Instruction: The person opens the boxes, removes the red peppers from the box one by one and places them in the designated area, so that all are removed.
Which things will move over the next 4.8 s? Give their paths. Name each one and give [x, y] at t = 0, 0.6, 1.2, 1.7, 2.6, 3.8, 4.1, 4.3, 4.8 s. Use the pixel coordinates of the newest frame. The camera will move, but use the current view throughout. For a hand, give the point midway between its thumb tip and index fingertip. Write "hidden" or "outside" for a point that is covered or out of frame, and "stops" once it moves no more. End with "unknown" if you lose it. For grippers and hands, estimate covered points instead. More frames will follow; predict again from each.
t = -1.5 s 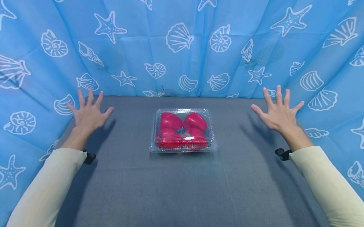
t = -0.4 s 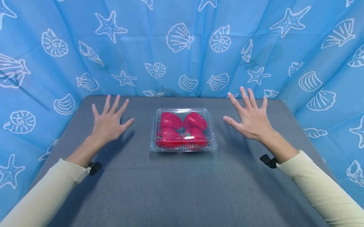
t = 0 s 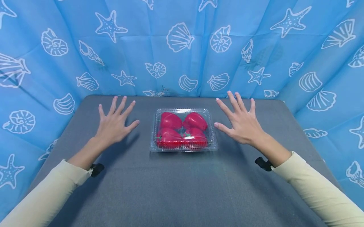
left hand: [140, 112] [150, 119] [154, 129] [154, 133] [154, 138] [156, 138] stops
right hand: [220, 112] [202, 128] [189, 142] [184, 151] [173, 154] [166, 152] stops

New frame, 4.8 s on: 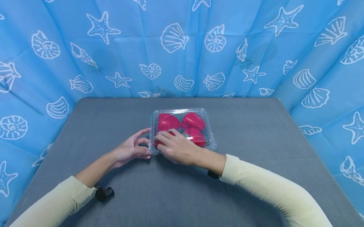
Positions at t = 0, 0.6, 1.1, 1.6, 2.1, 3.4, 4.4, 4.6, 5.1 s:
right hand: [163, 153] [163, 153] [163, 153] [162, 148] [165, 152] [186, 144] [201, 135] [202, 137] [205, 137]

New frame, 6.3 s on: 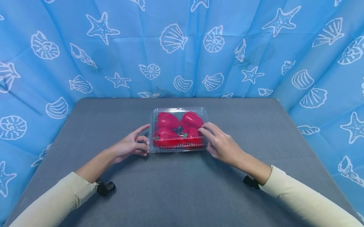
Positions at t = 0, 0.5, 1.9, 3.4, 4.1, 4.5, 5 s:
clear plastic clamshell box: [180, 129] [180, 128] [180, 123] [179, 119] stops
right hand: [206, 138] [204, 136] [213, 91] [208, 90] [208, 98] [209, 100] [201, 118]

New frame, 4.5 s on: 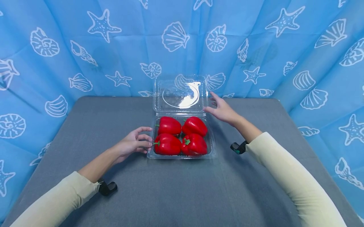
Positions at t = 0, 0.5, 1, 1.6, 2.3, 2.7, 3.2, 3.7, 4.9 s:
right hand: [210, 100] [203, 118] [202, 133] [204, 136] [202, 139] [200, 141] [200, 143] [201, 144] [203, 141]

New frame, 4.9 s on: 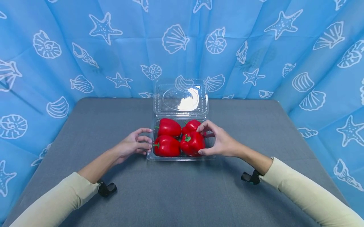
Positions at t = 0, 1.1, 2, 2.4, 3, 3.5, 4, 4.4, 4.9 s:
red bell pepper: [192, 143] [206, 126] [227, 113] [235, 111] [250, 112] [255, 117] stops
right hand: [203, 141] [215, 121] [231, 111] [241, 108] [255, 108] [261, 111] [264, 111] [262, 105] [244, 103]

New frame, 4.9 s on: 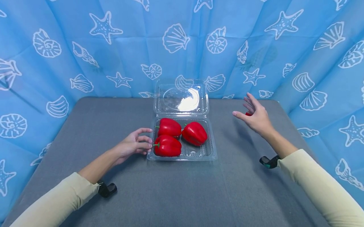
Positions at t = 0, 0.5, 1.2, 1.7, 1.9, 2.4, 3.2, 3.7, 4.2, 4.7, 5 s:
red bell pepper: [195, 134] [195, 134] [195, 134] [195, 134] [193, 134] [193, 134] [194, 133] [198, 130] [206, 123] [220, 112] [227, 109]
right hand: [244, 103] [215, 115] [199, 123] [196, 129] [196, 130] [197, 130] [197, 130] [203, 127] [212, 120] [226, 110] [233, 106]

